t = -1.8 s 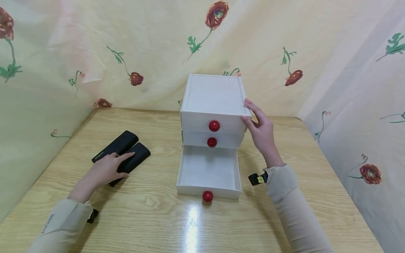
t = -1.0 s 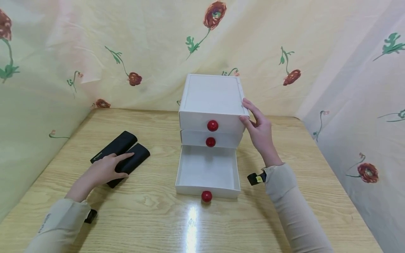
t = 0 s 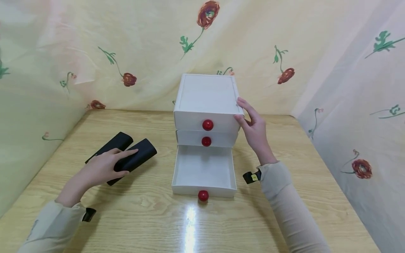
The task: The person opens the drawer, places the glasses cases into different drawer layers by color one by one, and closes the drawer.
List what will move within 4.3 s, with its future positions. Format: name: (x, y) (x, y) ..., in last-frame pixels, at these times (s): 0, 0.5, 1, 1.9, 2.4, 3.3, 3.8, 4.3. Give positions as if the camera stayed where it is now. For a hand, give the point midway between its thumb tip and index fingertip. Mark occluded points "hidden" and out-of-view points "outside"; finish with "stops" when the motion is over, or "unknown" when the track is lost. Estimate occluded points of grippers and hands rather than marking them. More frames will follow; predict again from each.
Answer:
black oblong case: (132, 161) (149, 159) (162, 159) (180, 161) (189, 162) (205, 161) (205, 163) (204, 166)
left hand: (140, 162) (156, 161) (168, 162) (186, 164) (196, 166) (211, 165) (212, 166) (211, 170)

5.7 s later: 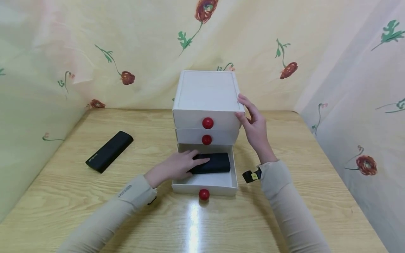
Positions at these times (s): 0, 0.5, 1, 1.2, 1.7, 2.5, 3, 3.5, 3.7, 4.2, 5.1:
black oblong case: (206, 164) (207, 159) (207, 156) (206, 155) stops
left hand: (207, 168) (208, 163) (209, 160) (210, 159) (209, 156) (205, 157) (205, 155) (204, 154) (205, 154) (196, 151) (124, 149)

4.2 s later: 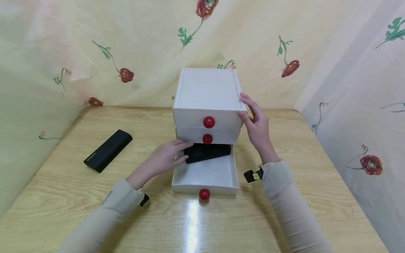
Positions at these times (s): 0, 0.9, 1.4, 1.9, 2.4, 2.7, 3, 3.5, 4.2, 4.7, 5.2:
black oblong case: (108, 150) (110, 149) (111, 150) (111, 149) (112, 150) (116, 150) (118, 151) (131, 152) (142, 155) (163, 158) (180, 161)
left hand: (197, 151) (123, 148) (121, 147) (120, 149) (121, 148) (124, 147) (125, 148) (136, 150) (148, 154) (169, 157) (185, 160)

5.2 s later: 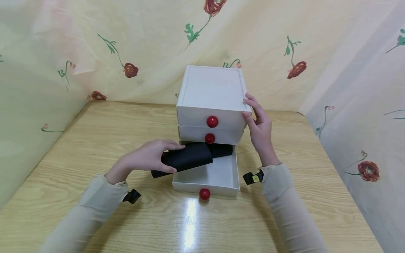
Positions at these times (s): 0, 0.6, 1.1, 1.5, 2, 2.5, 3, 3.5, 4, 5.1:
black oblong case: (182, 160) (195, 161) (204, 164) (209, 166) (208, 168) (208, 170) stops
left hand: (187, 159) (200, 160) (210, 163) (214, 166) (213, 167) (213, 170) (213, 170) (213, 172) (213, 173) (206, 160)

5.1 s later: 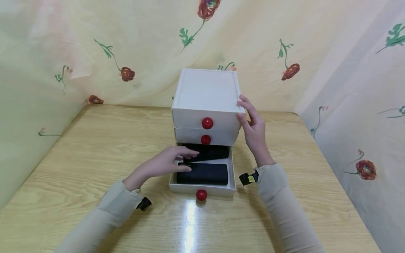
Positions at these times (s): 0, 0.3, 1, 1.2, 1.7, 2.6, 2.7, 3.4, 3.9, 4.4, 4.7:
left hand: (201, 162) (200, 162) (203, 178) (203, 181) (203, 190) (201, 207) (201, 208) (200, 208) (203, 206) (205, 205) (206, 202)

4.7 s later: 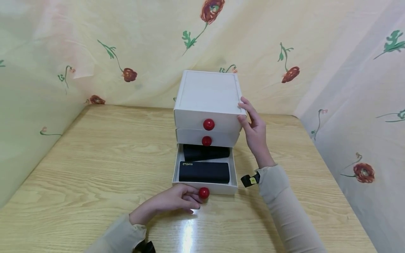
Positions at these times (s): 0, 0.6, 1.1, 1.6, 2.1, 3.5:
white drawer with red knob: (205, 171) (206, 166) (206, 166) (206, 165) (206, 162) (205, 154)
left hand: (207, 202) (208, 187) (211, 185) (215, 184) (214, 178) (213, 161)

